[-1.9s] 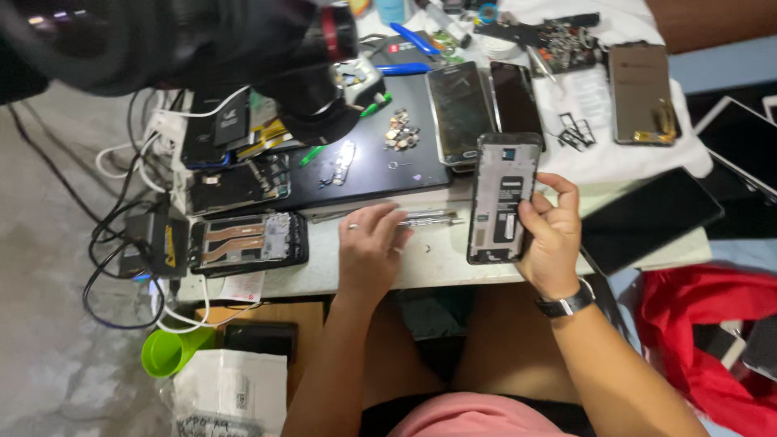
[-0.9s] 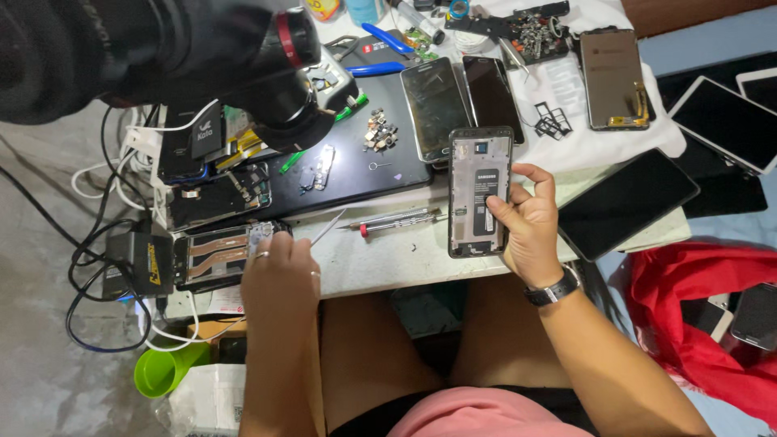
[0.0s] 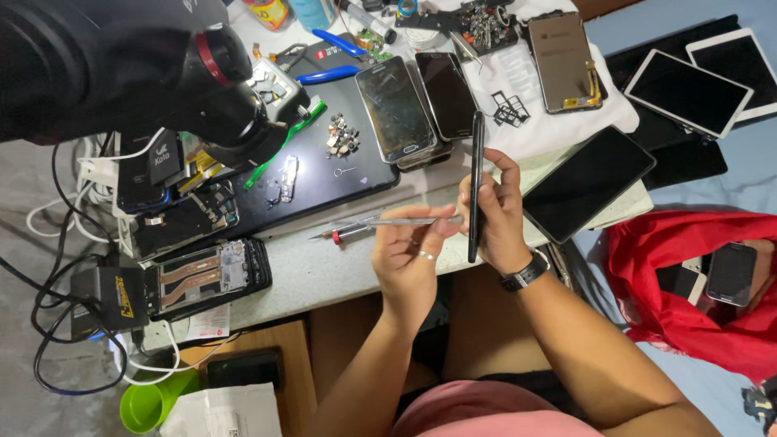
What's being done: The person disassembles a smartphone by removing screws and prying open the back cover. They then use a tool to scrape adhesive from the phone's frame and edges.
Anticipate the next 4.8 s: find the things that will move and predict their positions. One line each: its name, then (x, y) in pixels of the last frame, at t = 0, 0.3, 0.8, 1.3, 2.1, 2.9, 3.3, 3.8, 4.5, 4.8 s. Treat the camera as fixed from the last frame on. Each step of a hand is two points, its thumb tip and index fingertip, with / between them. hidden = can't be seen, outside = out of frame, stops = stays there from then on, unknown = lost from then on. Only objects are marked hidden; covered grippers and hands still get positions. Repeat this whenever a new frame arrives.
black Samsung phone with back cover removed: (476, 187) (475, 186) (472, 183) (468, 181) (463, 186) (458, 186) (462, 184) (466, 183) stops
thin metal pry tool: (406, 221) (410, 222) (404, 233) (398, 243) (387, 232) (383, 222) (389, 261) (404, 283) (429, 292) (419, 282)
left hand: (442, 228)/(425, 210) (449, 222)/(434, 210) (449, 228)/(434, 218) (440, 227)/(430, 218) (420, 221)/(406, 219) (414, 218)/(400, 214) (426, 232)/(413, 233) (440, 235)/(426, 241) (440, 233)/(437, 244) (439, 232)/(435, 243)
right hand: (486, 186)/(485, 151) (481, 187)/(484, 152) (472, 185)/(487, 151) (461, 185)/(490, 153) (448, 187)/(492, 157) (441, 189)/(486, 159) (447, 187)/(489, 157) (459, 184)/(490, 154) stops

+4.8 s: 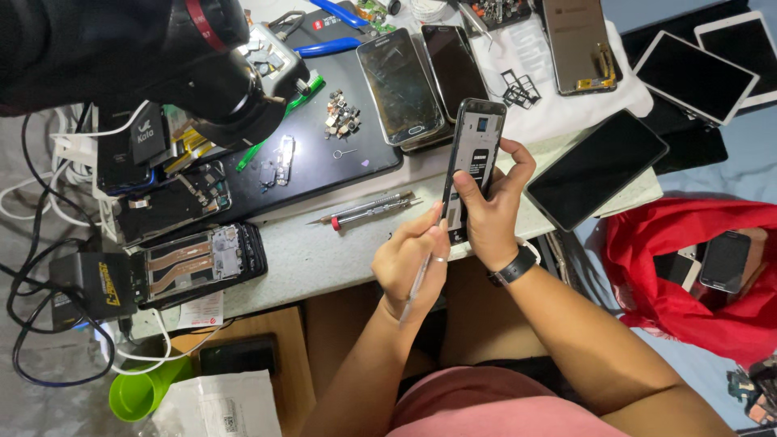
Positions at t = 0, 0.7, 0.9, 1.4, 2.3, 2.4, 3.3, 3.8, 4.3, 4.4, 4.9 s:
black Samsung phone with back cover removed: (474, 168) (478, 168) (477, 169) (478, 164) (465, 173) (459, 176) (466, 180) stops
thin metal pry tool: (420, 276) (403, 264) (401, 259) (438, 280) (426, 263) (412, 262) (371, 245) (381, 243) (403, 260) (401, 259) (415, 259)
left hand: (442, 222)/(437, 234) (446, 218)/(427, 229) (447, 218)/(425, 227) (442, 221)/(438, 230) (429, 223)/(423, 213) (424, 226)/(417, 228) (417, 229)/(405, 232) (421, 225)/(410, 227) (424, 223)/(416, 229) (422, 223)/(414, 228) (425, 223)/(420, 225)
right hand: (457, 173)/(501, 143) (465, 173)/(505, 143) (466, 174)/(504, 143) (454, 176)/(509, 146) (448, 180)/(504, 155) (455, 178)/(500, 153) (485, 169)/(474, 169) (487, 167)/(476, 168) (491, 176)/(486, 177) stops

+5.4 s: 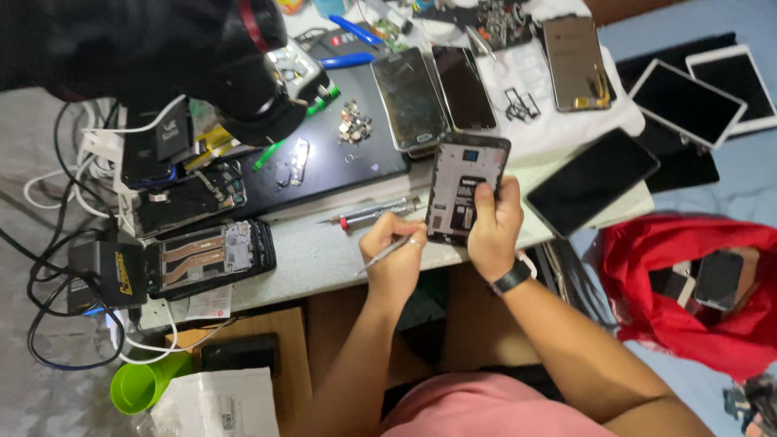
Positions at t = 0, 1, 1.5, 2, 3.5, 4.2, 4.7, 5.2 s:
black Samsung phone with back cover removed: (466, 188) (485, 197) (499, 191) (464, 206) (477, 204) stops
thin metal pry tool: (388, 251) (393, 253) (416, 263) (413, 315) (426, 291) (439, 284) (410, 242) (432, 283)
left hand: (425, 231)/(415, 236) (447, 242)/(433, 246) (459, 246)/(444, 251) (421, 262)/(420, 267) (454, 237)/(445, 243) (458, 230)/(452, 233) (447, 216)/(433, 224) (455, 231)/(452, 231)
right hand: (485, 186)/(482, 189) (506, 176)/(490, 168) (518, 177)/(498, 177) (486, 196)/(533, 152) (485, 191)/(510, 182) (487, 188)/(512, 180) (509, 187)/(510, 181) (497, 182)/(505, 180)

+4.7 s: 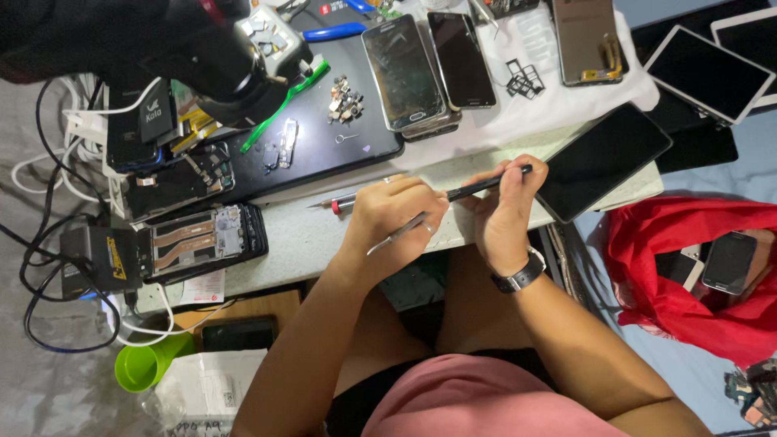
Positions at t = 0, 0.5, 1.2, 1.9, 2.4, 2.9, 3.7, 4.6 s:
black Samsung phone with back cover removed: (476, 188) (477, 185) (470, 190) (464, 192) (460, 193) (460, 194) (455, 198) (449, 204)
thin metal pry tool: (403, 231) (426, 274) (424, 262) (418, 205) (424, 260) (417, 267) (405, 235) (473, 270)
left hand: (443, 204)/(428, 212) (451, 220)/(447, 220) (456, 215)/(455, 212) (458, 203)/(450, 198) (453, 223)/(454, 216) (453, 219)/(451, 218) (451, 213)/(443, 210) (489, 234)/(490, 221)
right hand: (512, 170)/(514, 163) (500, 165)/(508, 161) (493, 171)/(501, 162) (476, 190)/(503, 167) (496, 184)/(495, 166) (493, 179)/(494, 168) (468, 187)/(484, 167) (462, 195)/(488, 171)

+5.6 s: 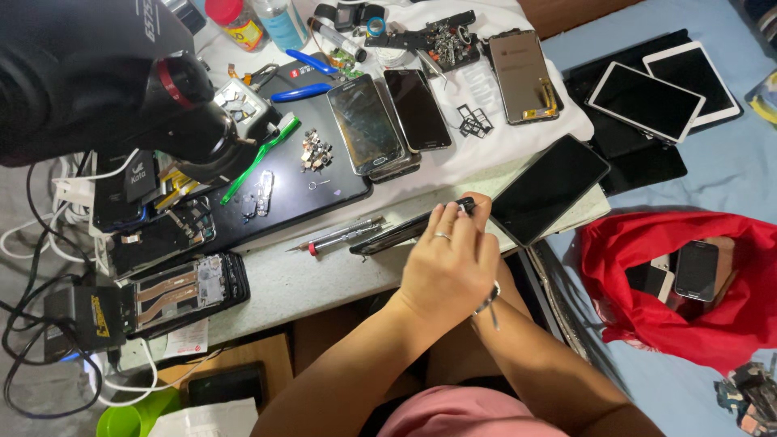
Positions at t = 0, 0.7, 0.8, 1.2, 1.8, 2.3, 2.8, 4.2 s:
black Samsung phone with back cover removed: (410, 228) (407, 228) (409, 231) (432, 223) (438, 225) (427, 224) (409, 221) (404, 217)
thin metal pry tool: (486, 282) (464, 271) (461, 258) (426, 229) (425, 211) (398, 291) (345, 297) (374, 291)
left hand: (483, 245)/(471, 241) (459, 248)/(469, 219) (459, 253)/(469, 219) (439, 230)/(446, 215) (441, 220)/(445, 213) (433, 245)/(428, 242) (402, 237)/(390, 241) (398, 225)/(392, 242)
right hand: (443, 223)/(441, 212) (425, 220)/(447, 204) (424, 221)/(448, 205) (440, 214)/(454, 201) (435, 227)/(451, 201) (427, 222)/(446, 200) (400, 231)/(426, 195) (401, 227)/(413, 191)

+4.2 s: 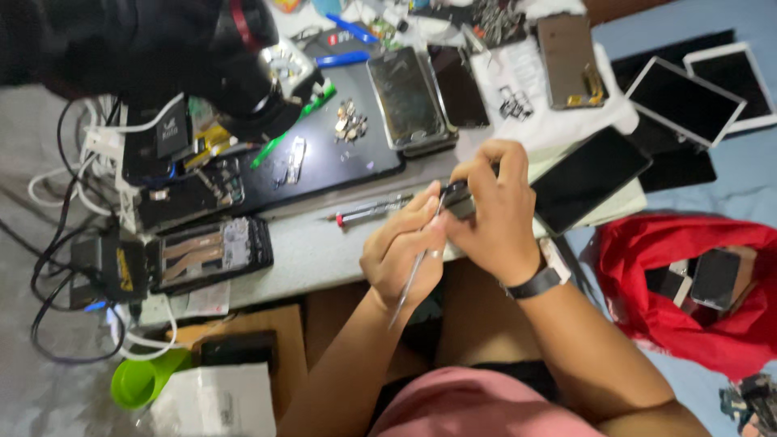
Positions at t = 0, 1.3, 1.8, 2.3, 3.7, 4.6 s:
black Samsung phone with back cover removed: (447, 199) (441, 200) (443, 201) (433, 207) (437, 201) (424, 198)
thin metal pry tool: (414, 269) (358, 243) (399, 302) (429, 310) (380, 283) (360, 239)
left hand: (444, 206)/(437, 221) (424, 228)/(409, 225) (440, 237)/(428, 247) (441, 250)/(433, 246) (425, 232)/(417, 231) (404, 230)/(404, 217)
right hand: (439, 210)/(458, 174) (423, 217)/(461, 154) (431, 217)/(468, 155) (431, 206)/(459, 163) (416, 214)/(461, 157) (396, 217)/(452, 154)

